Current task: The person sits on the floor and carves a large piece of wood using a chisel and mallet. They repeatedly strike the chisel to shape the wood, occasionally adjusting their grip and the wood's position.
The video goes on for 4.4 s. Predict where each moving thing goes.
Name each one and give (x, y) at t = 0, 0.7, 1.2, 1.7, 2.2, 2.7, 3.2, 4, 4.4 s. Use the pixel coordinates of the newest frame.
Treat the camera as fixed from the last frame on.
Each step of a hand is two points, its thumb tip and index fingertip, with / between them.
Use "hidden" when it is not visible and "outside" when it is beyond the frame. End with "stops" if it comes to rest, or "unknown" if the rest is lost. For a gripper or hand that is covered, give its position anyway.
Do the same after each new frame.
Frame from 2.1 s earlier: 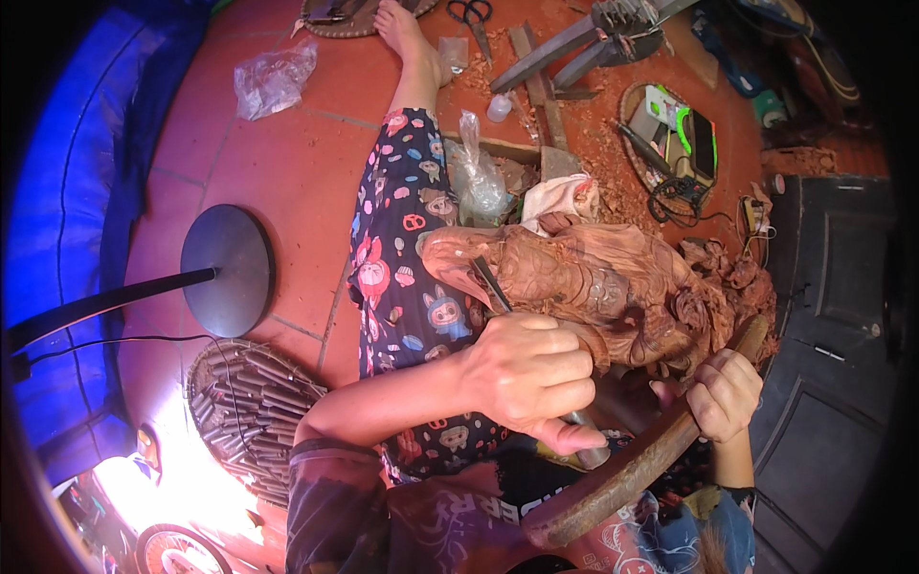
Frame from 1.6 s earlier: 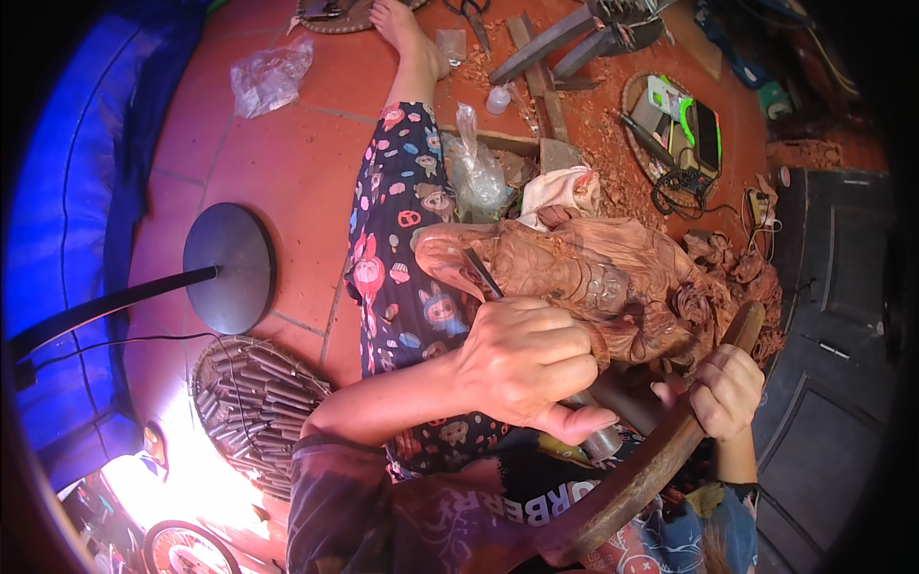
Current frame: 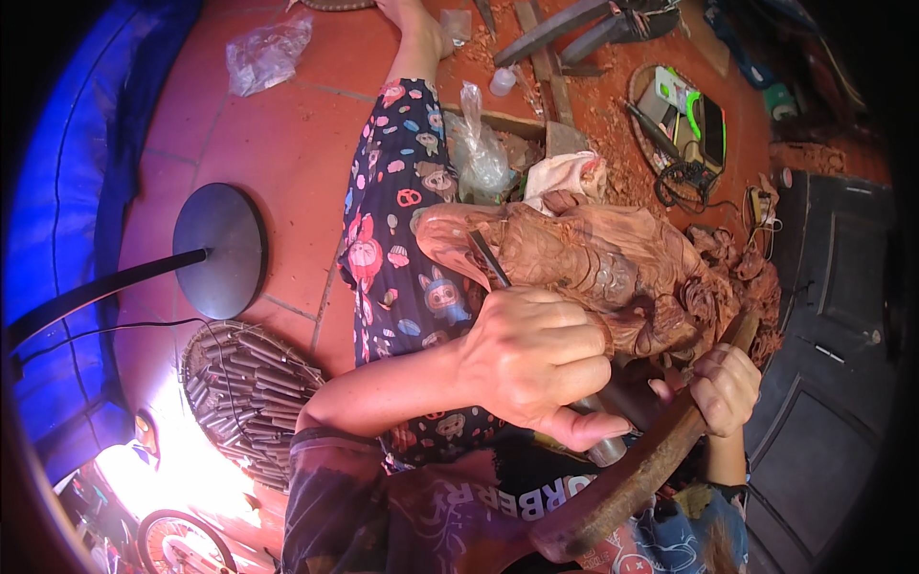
dark-bladed carving chisel: (543, 350) (543, 359) (533, 351) (516, 353) (544, 347) (545, 357) (547, 343) (567, 334) (562, 327)
left hand: (615, 417)/(554, 382) (613, 429)/(560, 381) (591, 413)/(536, 376) (587, 425)/(537, 391) (614, 412)/(561, 375) (604, 457)/(578, 374) (616, 409)/(557, 368) (650, 392)/(585, 356) (636, 381)/(574, 351)
right hand: (654, 378)/(696, 387) (654, 378)/(697, 382) (666, 365)/(701, 377) (660, 376)/(699, 383) (654, 380)/(693, 380) (664, 380)/(699, 382) (662, 384)/(694, 386) stops

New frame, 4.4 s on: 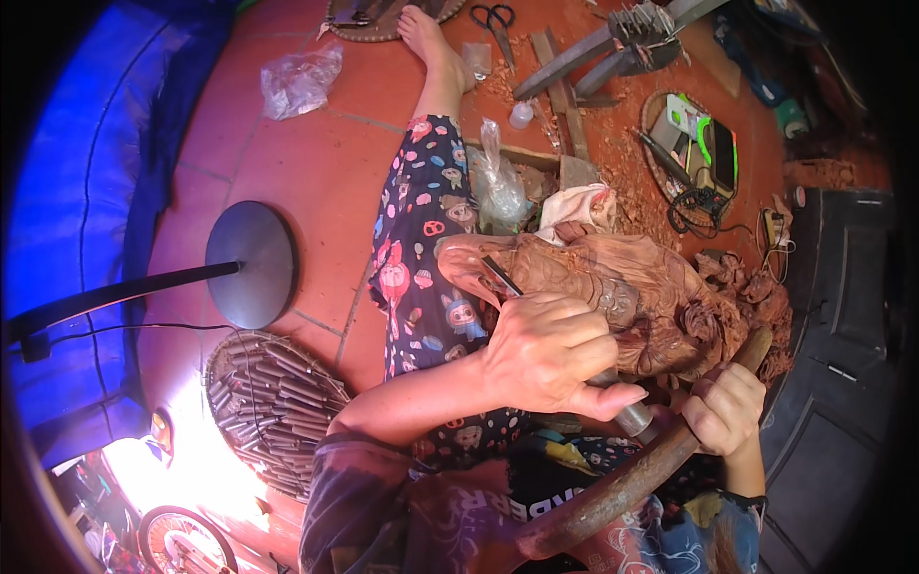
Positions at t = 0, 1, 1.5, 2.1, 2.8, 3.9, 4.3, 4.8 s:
wooden mallet: (655, 464) (664, 455) (665, 460) (671, 466) (811, 404) (793, 421) (675, 456) (655, 450)
dark-bladed carving chisel: (564, 344) (548, 389) (540, 363) (573, 371) (603, 291) (592, 348) (554, 363) (529, 363)
left hand: (632, 395)/(575, 367) (582, 452)/(547, 425) (593, 407)/(551, 387) (625, 447)/(590, 418) (702, 378)/(643, 328) (676, 456)/(633, 393) (616, 434)/(571, 391) (572, 426)/(554, 384)
right hand: (662, 406)/(690, 405) (668, 386)/(703, 393) (664, 393)/(701, 393) (667, 386)/(707, 383) (714, 400)/(732, 358) (694, 396)/(709, 379) (656, 410)/(691, 386) (663, 387)/(694, 391)

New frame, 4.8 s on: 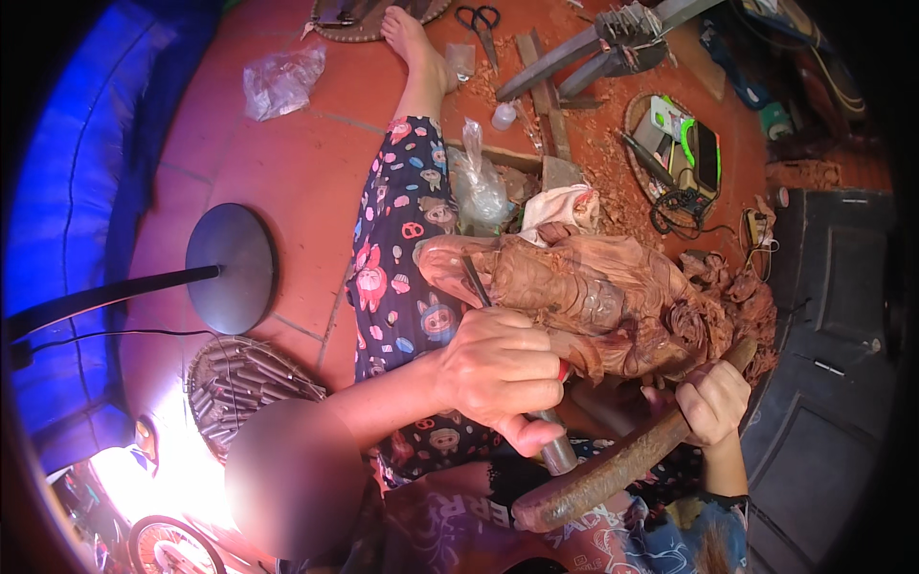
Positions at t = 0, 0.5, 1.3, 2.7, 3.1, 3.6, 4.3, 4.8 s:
wooden mallet: (643, 451) (648, 473) (662, 391) (691, 397) (719, 400) (707, 395) (698, 423) (686, 461)
dark-bladed carving chisel: (514, 367) (475, 423) hidden hidden hidden hidden hidden hidden
narrow-bladed carving chisel: hidden hidden hidden (288, 417) (582, 363) (563, 382) (552, 381) (553, 361)
left hand: (560, 430)/(540, 388) (533, 452)/(490, 427) (296, 441)/(307, 453) (308, 400)/(318, 396) (629, 422)/(656, 393) (592, 474)/(588, 416) (573, 489)/(570, 417) (589, 456)/(576, 398)
right hand: (650, 388)/(682, 391) (642, 437)/(681, 422) (639, 444)/(638, 384) (622, 471)/(628, 417) (657, 479)/(646, 390) (642, 486)/(630, 393) (625, 488)/(614, 400) (614, 486)/(603, 404)

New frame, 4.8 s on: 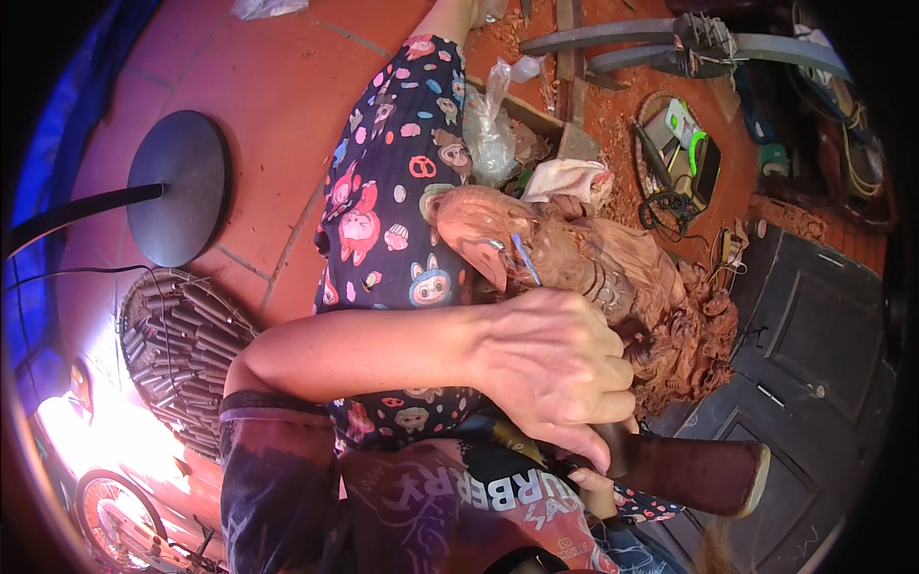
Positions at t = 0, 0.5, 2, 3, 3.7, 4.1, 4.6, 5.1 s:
wooden mallet: (668, 468) (647, 474) (642, 476) (682, 426) (699, 402) (694, 389) (695, 380) (685, 390)
narrow-bladed carving chisel: (567, 353) (565, 339) (582, 344) (591, 336) (632, 293) (620, 285) (612, 282) (608, 278)
left hand: (594, 461)/(588, 398) (603, 446)/(587, 379) (627, 447)/(607, 383) (653, 397)/(662, 357) (695, 358)/(721, 301) (685, 338)/(706, 292) (672, 330)/(684, 287) (666, 323)/(673, 283)
right hand: (595, 484)/(590, 398) (589, 481)/(584, 401) (590, 469)/(589, 404) (614, 456)/(621, 403) (633, 449)/(640, 404) (641, 439)/(636, 399) (640, 437)/(636, 400) (639, 426)/(631, 399)

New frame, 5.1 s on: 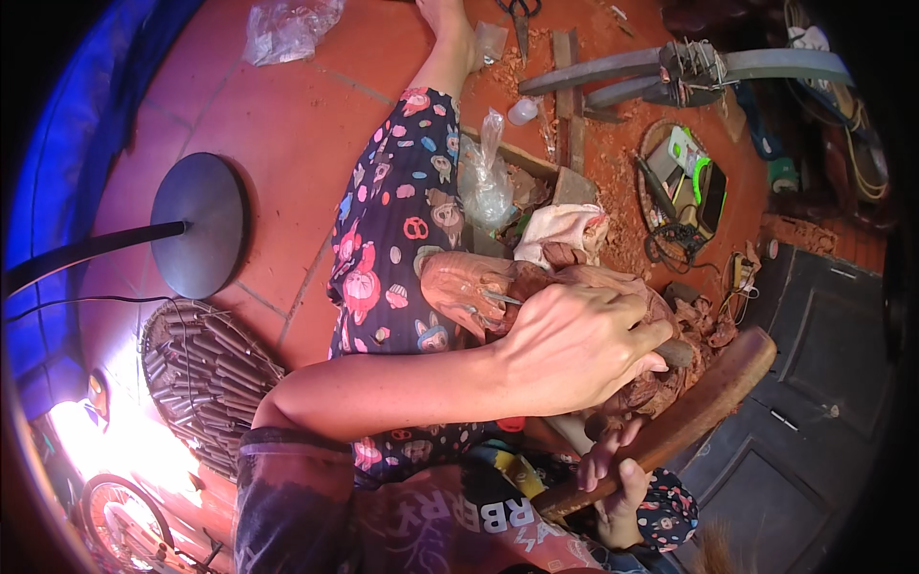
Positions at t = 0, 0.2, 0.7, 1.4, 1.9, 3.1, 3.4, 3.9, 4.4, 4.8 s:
narrow-bladed carving chisel: (589, 324) (587, 326) (580, 314) (601, 323) (595, 314) (592, 327) (592, 354) (593, 332) (594, 312) (592, 314)
left hand: (647, 365)/(655, 326) (642, 364)/(649, 328) (655, 381)/(666, 329) (667, 362)/(678, 319) (664, 342)/(666, 306) (656, 364)/(664, 329) (668, 415)/(673, 360) (666, 380)/(664, 334) (662, 342)/(647, 315) (658, 346)/(643, 321)

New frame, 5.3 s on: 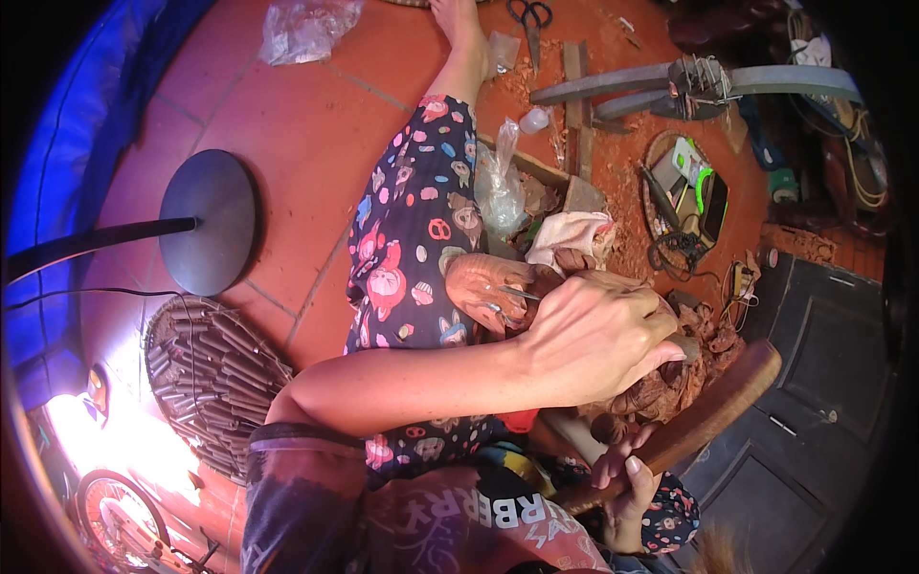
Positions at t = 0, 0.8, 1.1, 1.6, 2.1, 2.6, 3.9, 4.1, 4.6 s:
wooden mallet: (684, 432) (674, 430) (677, 433) (668, 432) (680, 441) (694, 440) (692, 440) (683, 438) (696, 445)
narrow-bladed carving chisel: (603, 319) (602, 340) (605, 338) (603, 337) (603, 333) (611, 324) (600, 340) stops
left hand: (673, 351)/(658, 327) (670, 390)/(666, 342) (674, 386)/(668, 344) (674, 385)/(662, 348) (675, 380)/(659, 347) (689, 368)/(679, 327) (681, 388)/(653, 358) stops
right hand: (633, 459)/(636, 438) (616, 465)/(624, 440) (610, 469)/(622, 442) (608, 466)/(620, 443) (619, 463)/(630, 442) (629, 465)/(645, 434) (624, 459)/(654, 427) (614, 455)/(646, 427) (627, 456)/(658, 426)

